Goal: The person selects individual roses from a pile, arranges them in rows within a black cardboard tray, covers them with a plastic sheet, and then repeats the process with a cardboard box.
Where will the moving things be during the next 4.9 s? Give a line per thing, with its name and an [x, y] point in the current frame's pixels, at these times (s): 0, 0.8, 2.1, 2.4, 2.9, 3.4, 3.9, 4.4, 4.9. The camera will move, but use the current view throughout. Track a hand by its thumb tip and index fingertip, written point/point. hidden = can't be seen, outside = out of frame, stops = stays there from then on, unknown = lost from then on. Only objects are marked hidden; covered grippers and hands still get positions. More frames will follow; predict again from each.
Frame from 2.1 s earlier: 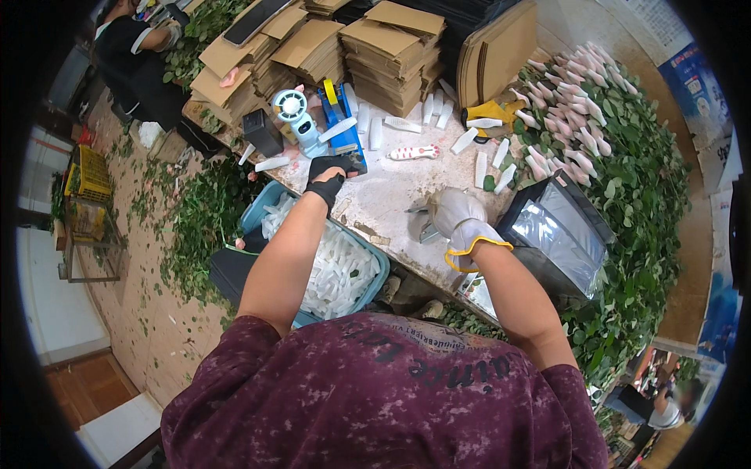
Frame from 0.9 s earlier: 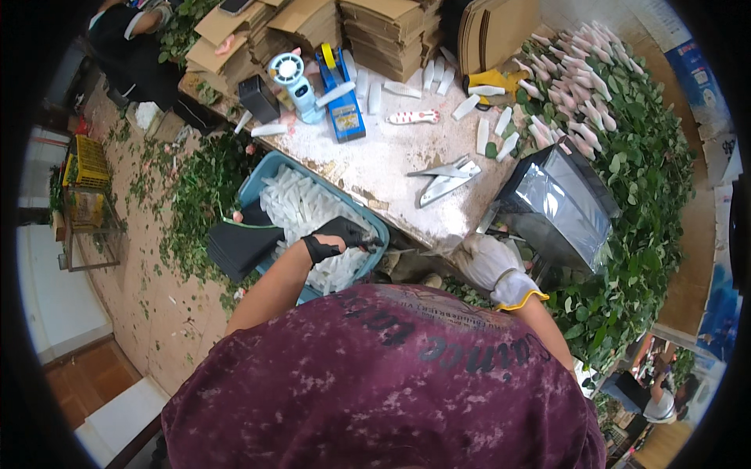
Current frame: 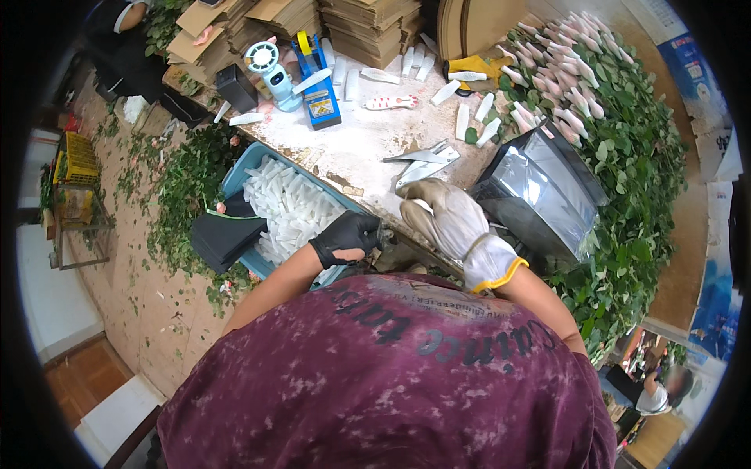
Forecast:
left hand: [382, 238]/[383, 237] [319, 168]/[337, 162] [445, 195]/[468, 175] [464, 188]/[481, 158] [453, 116]/[513, 133] [420, 194]/[481, 138] [541, 207]/[550, 211] [410, 226]/[398, 222] [435, 284]/[445, 278]
right hand: [410, 209]/[414, 205] [496, 192]/[475, 155] [438, 225]/[441, 213] [466, 197]/[491, 127] [470, 178]/[519, 120] [448, 208]/[485, 128] [455, 265]/[463, 200] [521, 356]/[523, 347] [494, 334]/[495, 331]

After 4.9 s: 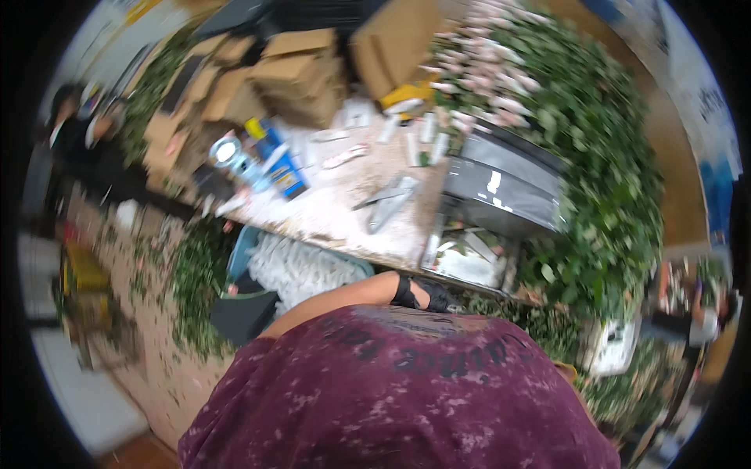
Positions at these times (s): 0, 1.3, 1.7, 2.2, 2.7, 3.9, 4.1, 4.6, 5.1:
left hand: [437, 302]/[446, 294] [343, 196]/[349, 184] [512, 238]/[502, 236] [484, 261]/[502, 244] [489, 204]/[499, 213] [514, 153]/[511, 153] [515, 156]/[511, 152] [433, 159]/[434, 161] [325, 262]/[332, 233]
right hand: [507, 328]/[509, 325] [438, 276]/[434, 280] [536, 296]/[526, 300] [578, 320]/[571, 327] [550, 363]/[554, 356] [510, 245]/[507, 242] [506, 240]/[499, 235] [507, 270]/[513, 265] [439, 267]/[431, 262]

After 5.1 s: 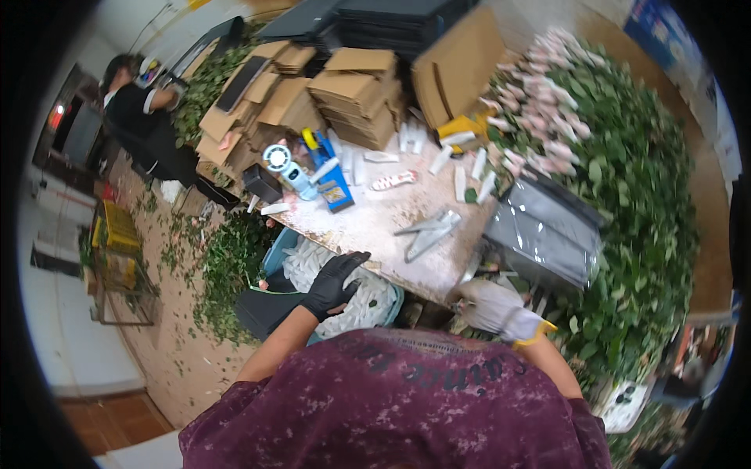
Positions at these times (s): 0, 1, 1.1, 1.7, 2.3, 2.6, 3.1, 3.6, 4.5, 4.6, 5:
black-wrapped rose bouquet: [544, 234] [544, 234] [544, 234] [516, 224] [541, 223] [631, 223] [639, 368] outside outside outside [348, 456]
left hand: [357, 283]/[368, 257] [408, 204]/[420, 189] [482, 196]/[496, 181] [502, 199]/[508, 166] [451, 194]/[464, 200] [538, 156]/[565, 189] [621, 323]/[651, 302] unknown
right hand: [465, 303]/[458, 297] [438, 239]/[436, 252] [517, 226]/[513, 237] [537, 243]/[533, 218] [499, 238]/[507, 230] [675, 184]/[677, 149] unknown

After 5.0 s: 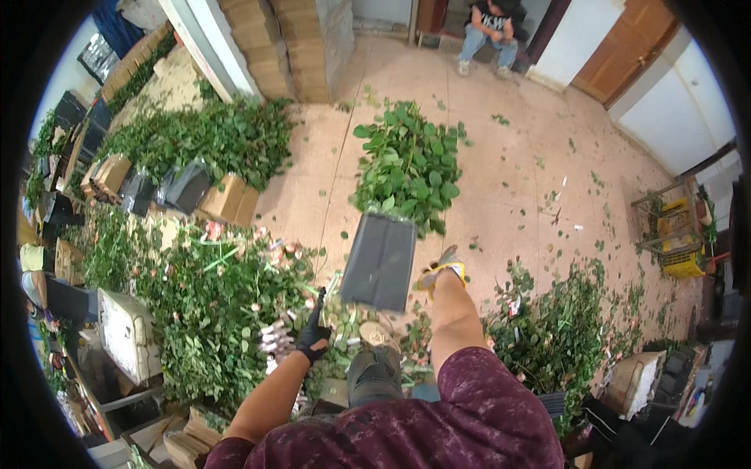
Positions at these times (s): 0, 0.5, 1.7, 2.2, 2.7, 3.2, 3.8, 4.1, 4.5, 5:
left hand: [329, 331]/[326, 308] [289, 437]/[289, 429] unknown
right hand: [426, 257]/[433, 253] [417, 325]/[411, 315] unknown

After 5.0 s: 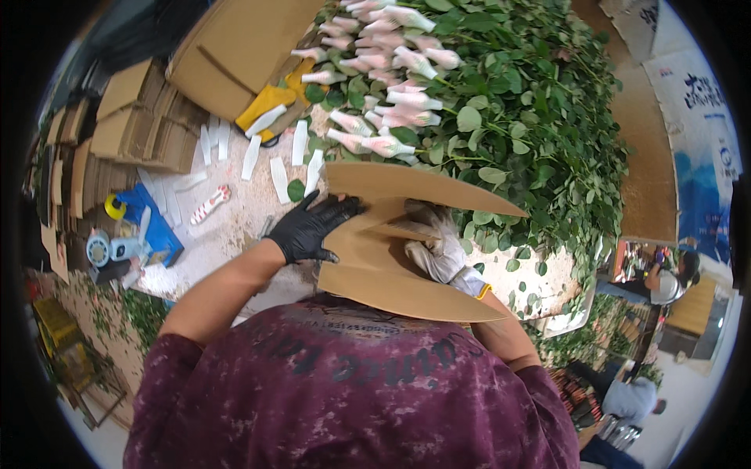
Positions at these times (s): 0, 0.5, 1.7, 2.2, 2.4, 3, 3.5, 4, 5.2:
large brown corrugated cardboard wrapper: [387, 243] [402, 242] [389, 242] [371, 217] [369, 209] [398, 217] stops
small brown cardboard divider: [401, 232] [372, 226] [360, 232] [346, 220] [348, 214] [374, 219] stops
long-stemmed pink rose: hidden hidden hidden hidden hidden [511, 104] [706, 198] [438, 273] [409, 269]
left hand: [335, 264]/[355, 207] [323, 253]/[342, 205] [348, 267]/[370, 234] [351, 265]/[372, 225] [344, 261]/[364, 226] [391, 127]/[414, 103] [375, 102]/[399, 86] [345, 262]/[371, 249] [330, 263]/[350, 249]
right hand: [410, 246]/[409, 225] [385, 249]/[389, 253] [427, 209]/[434, 198] [533, 126]/[535, 120] [552, 122]/[554, 116] [520, 124]/[525, 120] [701, 212]/[706, 206] [562, 188]/[571, 175] [490, 169]/[487, 160]

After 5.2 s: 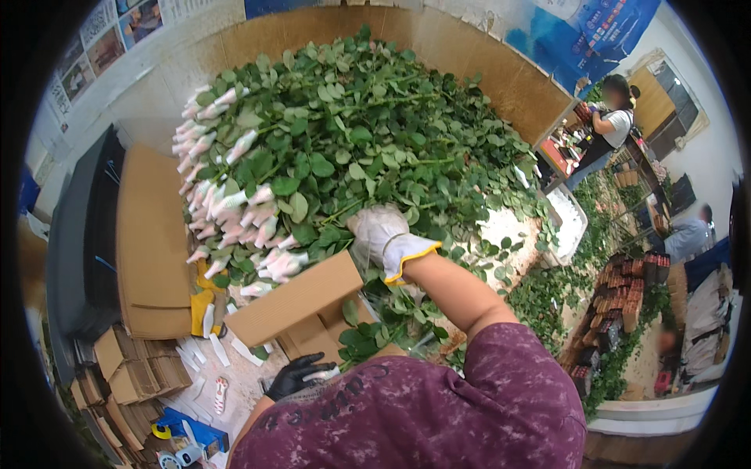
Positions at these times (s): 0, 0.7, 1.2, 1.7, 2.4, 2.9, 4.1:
long-stemmed pink rose: [371, 347] [369, 346] [349, 366] [358, 355] [346, 365] stops
pair of long-stemmed pink roses: [329, 229] [425, 106] [354, 334] [350, 331] [345, 334] [346, 338] [330, 350]
long-stemmed pink rose: hidden hidden hidden hidden [352, 245] [334, 316] [323, 322]
white foam net bud sleeve: hidden hidden hidden hidden [290, 250] [291, 341] [298, 337]
left hand: [321, 382]/[326, 363] [321, 375]/[325, 359] [323, 373]/[304, 343] [323, 381]/[317, 354] [316, 370]/[306, 339] [320, 371]/[311, 339] [314, 368]/[301, 342]
right hand: [364, 233]/[358, 227] [427, 140]/[421, 122] [397, 325]/[388, 321] [392, 304]/[386, 300] [390, 238]/[384, 231] [393, 295]/[385, 291] [347, 357]/[317, 336]

